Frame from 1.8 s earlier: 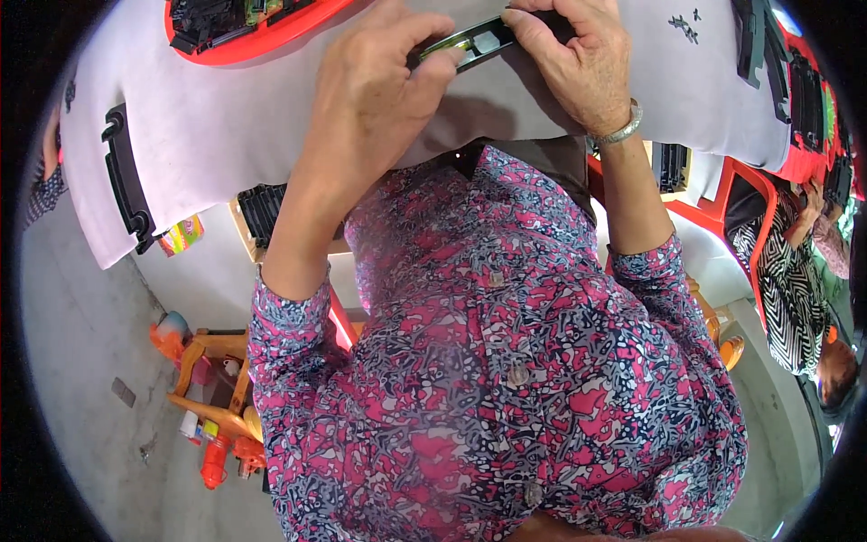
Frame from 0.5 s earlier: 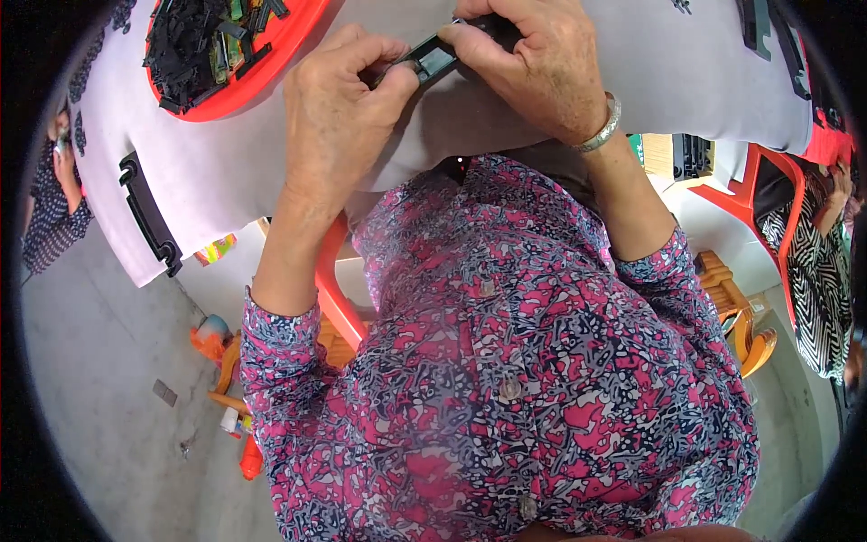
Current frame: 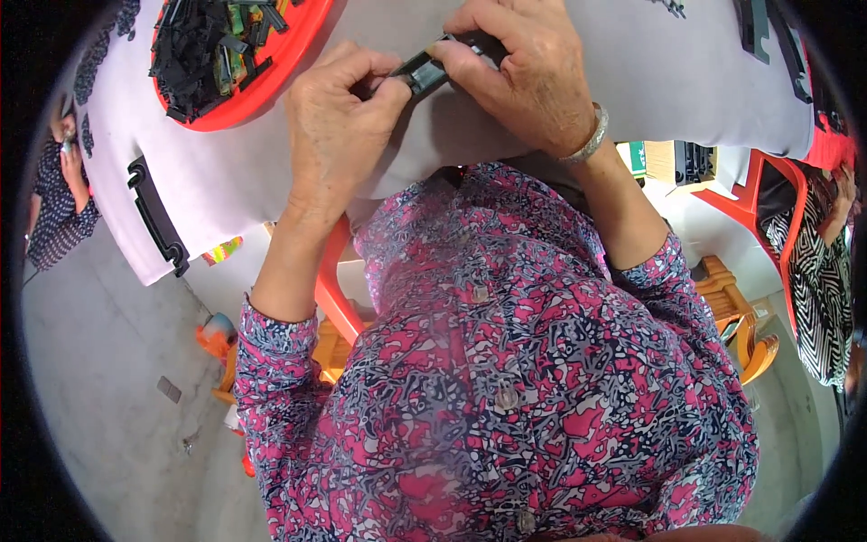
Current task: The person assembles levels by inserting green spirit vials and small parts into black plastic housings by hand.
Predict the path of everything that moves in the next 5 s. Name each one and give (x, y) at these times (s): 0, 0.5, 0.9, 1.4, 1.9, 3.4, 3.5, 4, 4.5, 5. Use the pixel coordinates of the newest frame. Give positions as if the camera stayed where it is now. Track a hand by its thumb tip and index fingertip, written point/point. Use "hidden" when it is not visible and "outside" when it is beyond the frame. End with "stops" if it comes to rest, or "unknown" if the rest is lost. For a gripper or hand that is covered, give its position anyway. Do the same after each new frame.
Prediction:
long black plastic level housing: (424, 75) (442, 80) (465, 67) (470, 78) (469, 66) (479, 78) (479, 78) (479, 78) (479, 78) (481, 85)
small flat black plastic strip: hidden hidden hidden hidden hidden (465, 27) (470, 30) (490, 24) (541, 36) (488, 65)
left hand: (398, 83)/(396, 67) (406, 88)/(407, 64) (428, 126)/(426, 78) (450, 115)/(447, 69) (442, 103)/(427, 53) (451, 56)/(440, 30) (460, 56)/(449, 29) (447, 70)/(455, 44) (414, 101)/(407, 68) (440, 98)/(447, 66)
right hand: (453, 45)/(466, 31) (470, 52)/(473, 33) outside outside outside (501, 20)/(499, 16) (500, 29)/(498, 24) (528, 2)/(517, 15) (549, 39)/(542, 40) (514, 44)/(516, 52)

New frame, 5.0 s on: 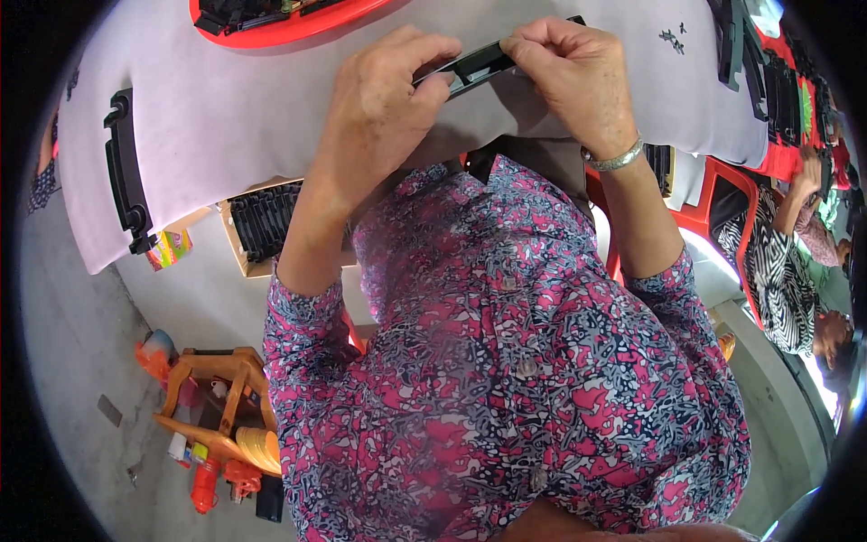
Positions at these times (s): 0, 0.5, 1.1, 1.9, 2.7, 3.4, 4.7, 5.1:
long black plastic level housing: (474, 73) (477, 75) (480, 73) (478, 70) (485, 64) (488, 61) (467, 67) (467, 67)
left hand: (438, 78)/(448, 52) (438, 75)/(450, 50) (444, 74)/(453, 54) (442, 70)/(456, 56) (464, 71)/(466, 54) (462, 65)/(463, 53) (435, 77)/(444, 46) (428, 75)/(442, 36)
right hand: (509, 42)/(507, 51) (510, 43)/(512, 55) (513, 45)/(515, 58) (510, 48)/(510, 55) (503, 42)/(510, 47) (512, 50)/(506, 46) (469, 98)/(479, 68) (486, 89)/(479, 64)

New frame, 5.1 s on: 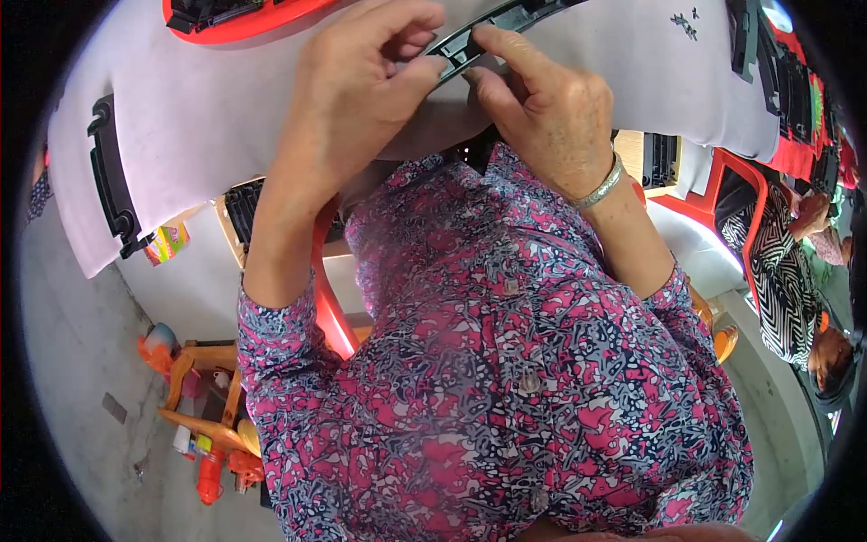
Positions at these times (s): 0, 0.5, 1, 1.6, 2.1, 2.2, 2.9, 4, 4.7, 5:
long black plastic level housing: (461, 50) (456, 50) (460, 49) (481, 33) (494, 30) (493, 29) (490, 33) (486, 35) (477, 34) (485, 34)
left hand: (418, 60)/(433, 18) (421, 55)/(435, 25) (434, 40)/(447, 15) (461, 31)/(465, 20) (456, 30)/(448, 27) (457, 28)/(449, 25) (452, 29)/(440, 27) (459, 33)/(448, 33) (454, 32)/(449, 18) (457, 34)/(452, 20)
right hand: (482, 74)/(474, 47) (481, 73)/(474, 45) (479, 73)/(475, 47) (502, 80)/(484, 30) (544, 1)/outside (532, 2)/outside (510, 13)/(515, 10) (503, 12)/(517, 14) (490, 11)/(503, 13) (500, 11)/(507, 11)

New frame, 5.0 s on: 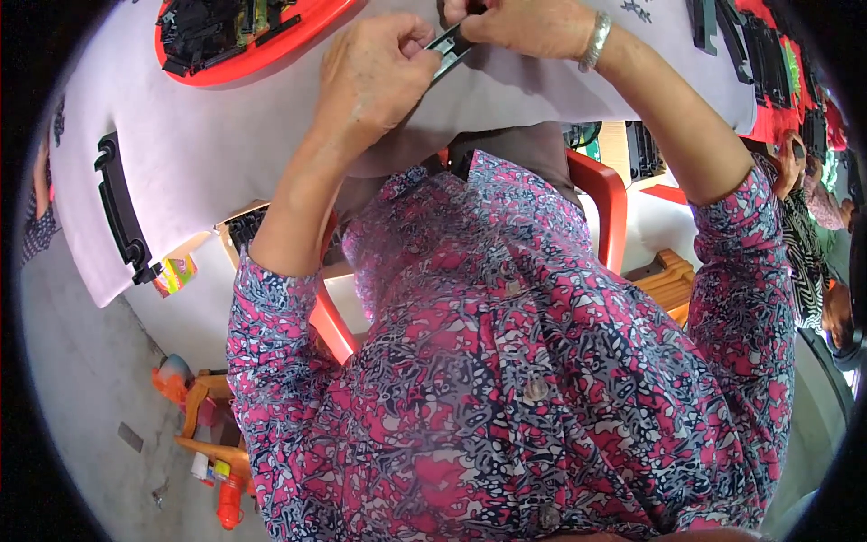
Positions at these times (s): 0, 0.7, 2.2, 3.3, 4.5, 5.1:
long black plastic level housing: (448, 49) (444, 45) (425, 55) (392, 69) (393, 79) (404, 95)
left hand: (423, 53)/(418, 40) (417, 51)/(417, 36) (406, 53)/(401, 46) (373, 70)/(379, 56) (373, 77)/(377, 63) (378, 93)/(394, 77)
right hand: (459, 25)/(465, 25) (459, 27)/(464, 25) (432, 38)/(445, 36) (406, 50)/(440, 27) (406, 64)/(440, 36) (412, 77)/(448, 48)

